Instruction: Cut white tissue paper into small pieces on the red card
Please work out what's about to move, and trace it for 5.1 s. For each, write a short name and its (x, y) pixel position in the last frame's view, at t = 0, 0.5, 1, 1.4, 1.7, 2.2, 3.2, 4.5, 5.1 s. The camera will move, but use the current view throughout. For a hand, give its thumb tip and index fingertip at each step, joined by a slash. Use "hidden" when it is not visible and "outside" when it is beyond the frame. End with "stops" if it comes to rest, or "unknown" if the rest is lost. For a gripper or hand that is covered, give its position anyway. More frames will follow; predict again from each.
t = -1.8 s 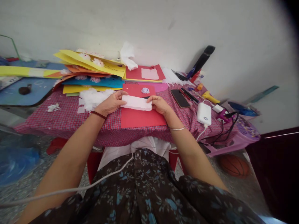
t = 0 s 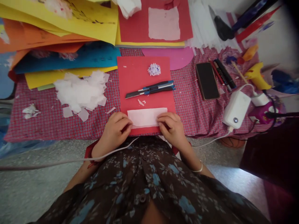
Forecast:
left hand: (130, 125)/(133, 126) (131, 128)/(133, 129) (134, 130)/(133, 131) (137, 134)/(134, 131) (145, 123)/(148, 114) (129, 139)/(135, 130) (139, 124)/(139, 125) (131, 118)/(124, 125) (135, 123)/(149, 118)
right hand: (159, 123)/(156, 123) (156, 124)/(156, 123) (174, 120)/(171, 119) (151, 122)/(146, 119) (151, 124)/(147, 120) (167, 128)/(163, 125) (151, 128)/(148, 125) (162, 113)/(166, 118) (166, 111)/(164, 108)

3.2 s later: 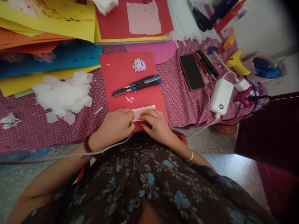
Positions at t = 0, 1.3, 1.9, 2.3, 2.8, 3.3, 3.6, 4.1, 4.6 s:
left hand: (129, 121)/(129, 123) (121, 116)/(114, 124) (126, 120)/(139, 114) (127, 118)/(141, 112) (119, 123)/(118, 109) (149, 133)/(142, 108) (135, 135)/(125, 112) (132, 125)/(127, 112) (136, 116)/(140, 110)
right hand: (142, 123)/(139, 121) (151, 108)/(156, 113) (155, 105)/(153, 103) (142, 127)/(139, 110) (141, 129)/(140, 110) (143, 128)/(141, 111) (146, 129)/(145, 109) (157, 113)/(155, 103) (147, 92)/(139, 85)

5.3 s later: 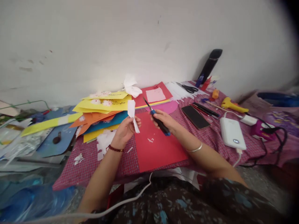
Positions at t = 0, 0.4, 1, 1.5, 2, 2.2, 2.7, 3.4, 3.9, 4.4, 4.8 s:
white tissue paper sheet: (133, 116) (148, 125) (150, 131) (120, 120) (135, 125) (135, 126) (137, 122) (124, 118) (126, 118) (130, 121) (138, 123)
blue and black utility knife: (157, 119) (158, 121) (157, 122) (149, 124) (147, 124) (148, 124) (151, 123) (154, 137) (155, 127) (152, 132) (165, 132)
left hand: (134, 118)/(135, 118) (150, 129)/(149, 129) (151, 138)/(154, 142) (127, 120)/(124, 119) (146, 127)/(143, 126) (145, 126)/(141, 126) (142, 124)/(140, 124) (126, 120)/(127, 120) (127, 118)/(129, 122) (131, 119)/(129, 123) (142, 128)/(138, 131)
right hand: (153, 115)/(150, 115) (150, 120)/(152, 118) (151, 129)/(152, 123) (146, 131)/(147, 128) (142, 133)/(146, 129) (142, 131)/(146, 129) (145, 129)/(146, 124) (152, 135)/(147, 141) (156, 133)/(153, 127) (152, 132)/(149, 126) (142, 126)/(140, 123)

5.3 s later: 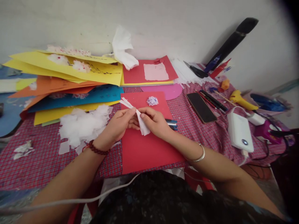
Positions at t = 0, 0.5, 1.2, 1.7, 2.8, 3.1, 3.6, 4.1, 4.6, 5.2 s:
white tissue paper sheet: (137, 113) (136, 110) (145, 104) (143, 105) (142, 116) (143, 111) (144, 127) (146, 127) (148, 100) (140, 130)
left hand: (140, 109)/(140, 118) (138, 114)/(138, 124) (125, 106)/(127, 111) (146, 118)/(140, 103) (136, 112)/(136, 100) (137, 113)/(136, 101) (139, 119)/(144, 109) (142, 121)/(147, 110) (144, 115)/(152, 120) (133, 137)/(130, 134)
right hand: (141, 116)/(135, 114) (137, 120)/(135, 116) (152, 99)/(153, 107) (150, 102)/(150, 110) (146, 107)/(145, 111) (150, 104)/(151, 110) (147, 106)/(152, 119) (142, 113)/(147, 119) (156, 98)/(157, 103) (159, 135)/(161, 137)

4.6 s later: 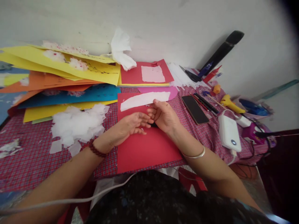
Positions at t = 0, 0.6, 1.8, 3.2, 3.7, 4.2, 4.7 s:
white tissue paper sheet: (145, 100) (136, 129) (135, 139) (134, 133) stops
blue and black utility knife: (154, 125) (154, 125) (154, 125) (152, 121) (174, 121) (173, 149) (172, 149)
left hand: (140, 113)/(148, 119) (129, 135)/(125, 133) (124, 165)/(127, 157) (141, 171)/(144, 152) (137, 159)/(134, 141) (113, 145)/(113, 141) (115, 147)/(111, 150)
right hand: (153, 98)/(153, 103) (154, 133)/(157, 136) (155, 163)/(149, 146) (162, 131)/(157, 125) (180, 134)/(177, 120) (183, 157)/(174, 144) (183, 156)/(173, 145)

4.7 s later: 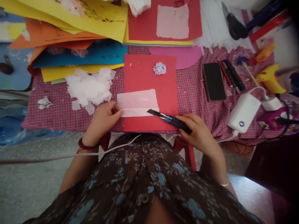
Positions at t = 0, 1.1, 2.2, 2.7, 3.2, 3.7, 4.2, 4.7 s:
blue and black utility knife: (171, 120) (171, 121) (162, 122) (183, 121) (175, 112) (175, 107) (173, 107) (169, 112)
left hand: (121, 112)/(118, 114) (119, 109)/(119, 102) (117, 116)/(122, 111) (123, 121)/(120, 124) (143, 107)/(141, 111) (144, 111)/(146, 105) (146, 113)/(145, 115) (145, 112)/(144, 114)
right hand: (181, 128)/(174, 117) (181, 128)/(174, 117) (173, 130)/(167, 119) (188, 133)/(186, 120) (179, 123)/(176, 110) (185, 112)/(178, 103) (183, 112)/(176, 102) (180, 113)/(173, 106)

